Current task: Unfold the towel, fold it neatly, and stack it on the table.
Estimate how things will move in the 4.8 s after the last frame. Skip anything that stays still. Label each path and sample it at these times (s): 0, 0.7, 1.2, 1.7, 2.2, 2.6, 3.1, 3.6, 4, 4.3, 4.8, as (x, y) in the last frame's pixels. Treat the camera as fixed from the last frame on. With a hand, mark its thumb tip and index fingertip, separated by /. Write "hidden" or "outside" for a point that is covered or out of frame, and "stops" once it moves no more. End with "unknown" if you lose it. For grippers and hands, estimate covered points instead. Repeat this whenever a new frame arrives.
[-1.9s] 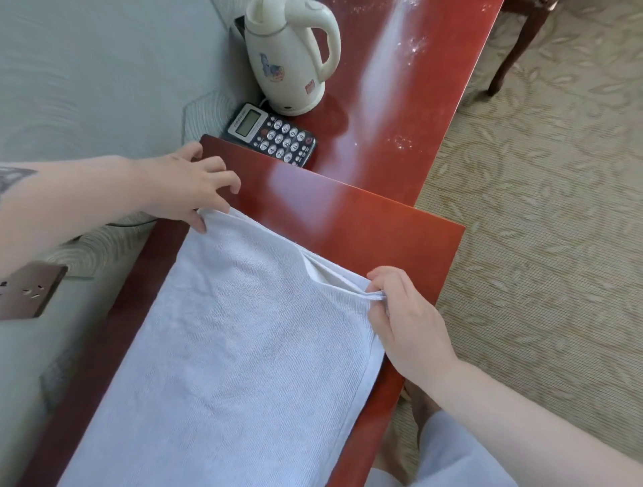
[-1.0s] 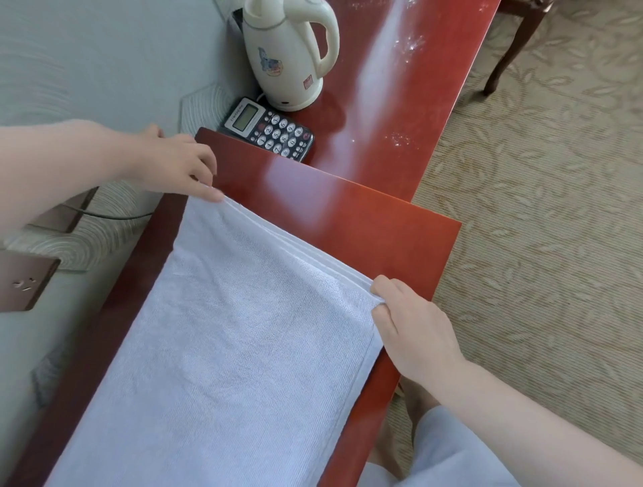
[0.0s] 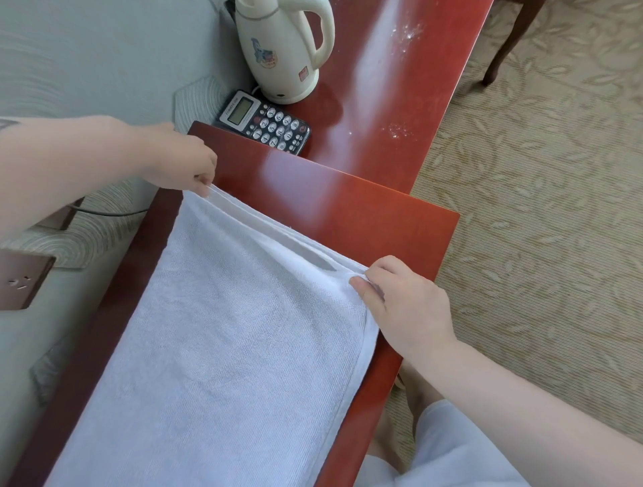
white towel: (194, 419) (194, 423) (193, 434) (190, 444) (191, 446) outside outside hidden hidden hidden hidden
left hand: (209, 194)/(196, 193) (191, 183)/(198, 191) (205, 196)/(198, 191) (211, 196)/(204, 192) (205, 196)/(195, 192) (141, 193)/(130, 192) unknown
right hand: (356, 277)/(369, 291) (367, 280)/(379, 285) (348, 266)/(382, 284) (383, 268)/(394, 280) (351, 274)/(372, 275) (364, 280)/(393, 284) (328, 355)/(382, 356) unknown

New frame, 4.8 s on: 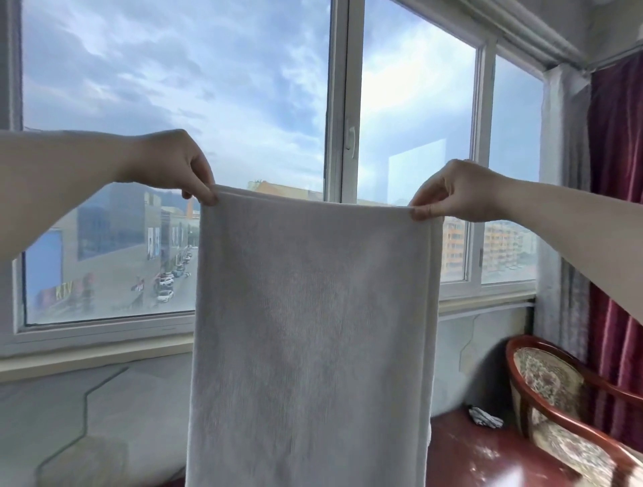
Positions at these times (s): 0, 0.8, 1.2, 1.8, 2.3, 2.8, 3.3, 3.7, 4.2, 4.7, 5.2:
white towel: (311, 407) (350, 436) (335, 418) (364, 410) (386, 356) (354, 419) outside outside outside outside outside
left hand: (214, 205)/(209, 203) (238, 250)/(232, 250) (252, 266)/(250, 265) (290, 303)/(279, 298) (351, 249)/(340, 244) (297, 365)/(301, 357) outside outside outside outside outside
right hand: (412, 217)/(408, 210) (404, 234)/(402, 236) (382, 264)/(382, 271) (368, 272)/(366, 277) (378, 223)/(369, 223) (303, 275)/(293, 278) (156, 386)/(143, 399) outside outside outside outside

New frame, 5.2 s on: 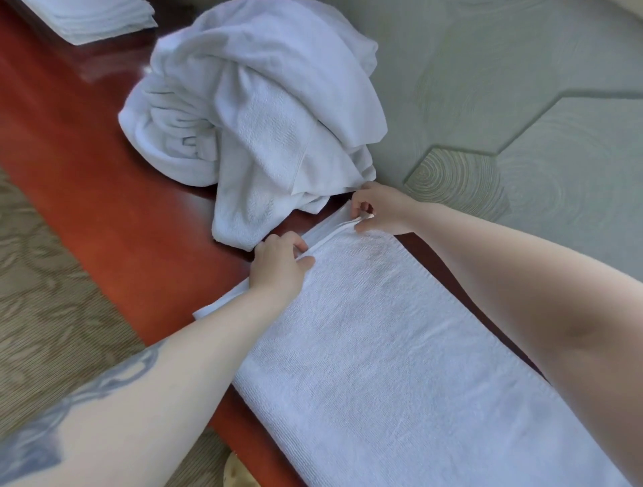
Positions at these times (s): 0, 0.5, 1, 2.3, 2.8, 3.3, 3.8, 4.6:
white towel: (412, 407) (411, 413) (412, 405) (458, 456) (492, 462) (484, 456) (471, 446) (467, 442)
left hand: (311, 254)/(302, 247) (302, 240)/(287, 242) (285, 241)/(281, 236) (635, 475)/(614, 448) outside outside (577, 486)/outside (614, 458)/(606, 449)
right hand: (359, 228)/(355, 218) (348, 208)/(353, 207) (402, 245)/(405, 231) outside outside outside outside outside

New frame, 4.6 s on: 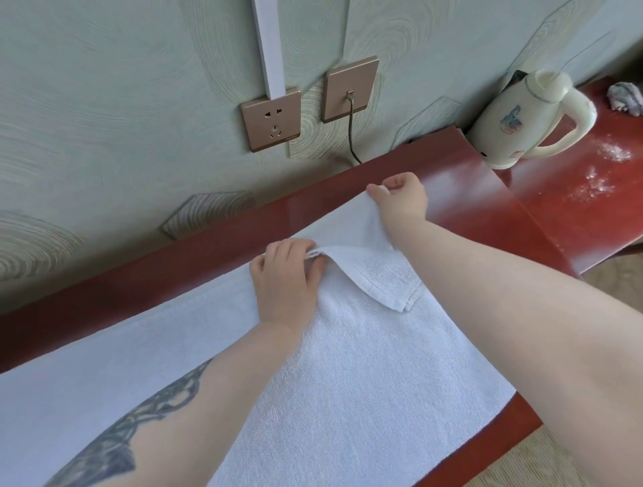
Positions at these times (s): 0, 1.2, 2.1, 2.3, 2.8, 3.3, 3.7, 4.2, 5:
white towel: (256, 387) (291, 378) (284, 400) (285, 400) (283, 397) (269, 383) (237, 408) outside (128, 473)
left hand: (318, 254)/(316, 248) (375, 193)/(363, 200) (404, 196)/(387, 201) (414, 192)/(389, 202) (408, 208)/(391, 190) (392, 213)/(388, 202) (368, 190)/(380, 183) (173, 251)/(196, 259) (145, 321)/(161, 319)
right hand: (370, 183)/(386, 183) (437, 291)/(449, 302) (513, 331)/(517, 339) (515, 330)/(518, 339) (505, 335)/(511, 334) (490, 368)/(516, 381) (516, 384)/(540, 365) outside outside

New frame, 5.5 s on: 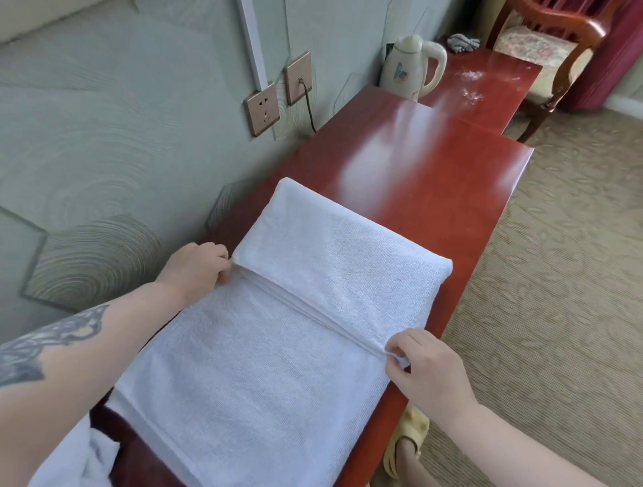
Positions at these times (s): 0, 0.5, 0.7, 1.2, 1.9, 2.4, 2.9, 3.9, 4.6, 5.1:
white towel: (284, 339) (291, 334) (289, 333) (291, 337) (304, 335) (286, 335) (336, 299) (312, 345) (304, 345) (285, 349)
left hand: (212, 268)/(225, 273) (257, 247)/(244, 249) (249, 248)/(244, 252) (243, 250)/(247, 226) (329, 231)/(320, 199) (307, 222)/(332, 196) (332, 179)/(341, 162) (184, 371)/(221, 342) (271, 371)/(264, 306) (305, 387)/(265, 366)
right hand: (396, 362)/(393, 358) (398, 354)/(396, 349) (400, 341)/(399, 341) (384, 333)/(389, 346) (368, 266)/(394, 235) (392, 266)/(407, 255) (445, 221)/(453, 205) (319, 475)/(310, 439) (328, 405)/(338, 348) (320, 361)/(296, 330)

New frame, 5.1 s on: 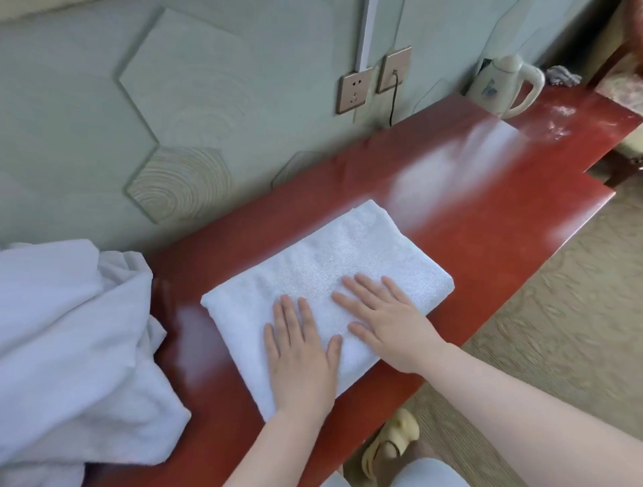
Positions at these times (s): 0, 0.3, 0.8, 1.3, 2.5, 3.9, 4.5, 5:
white towel: (323, 299) (315, 296) (327, 292) (331, 305) (422, 373) outside hidden hidden
left hand: (335, 335)/(301, 310) (310, 295)/(281, 263) (261, 281)/(221, 265) (293, 339)/(246, 334) (408, 425)/(401, 418) outside unknown
right hand: (352, 320)/(338, 287) (321, 297)/(299, 268) (343, 211)/(342, 186) (371, 281)/(364, 241) (483, 354)/(473, 355) outside unknown

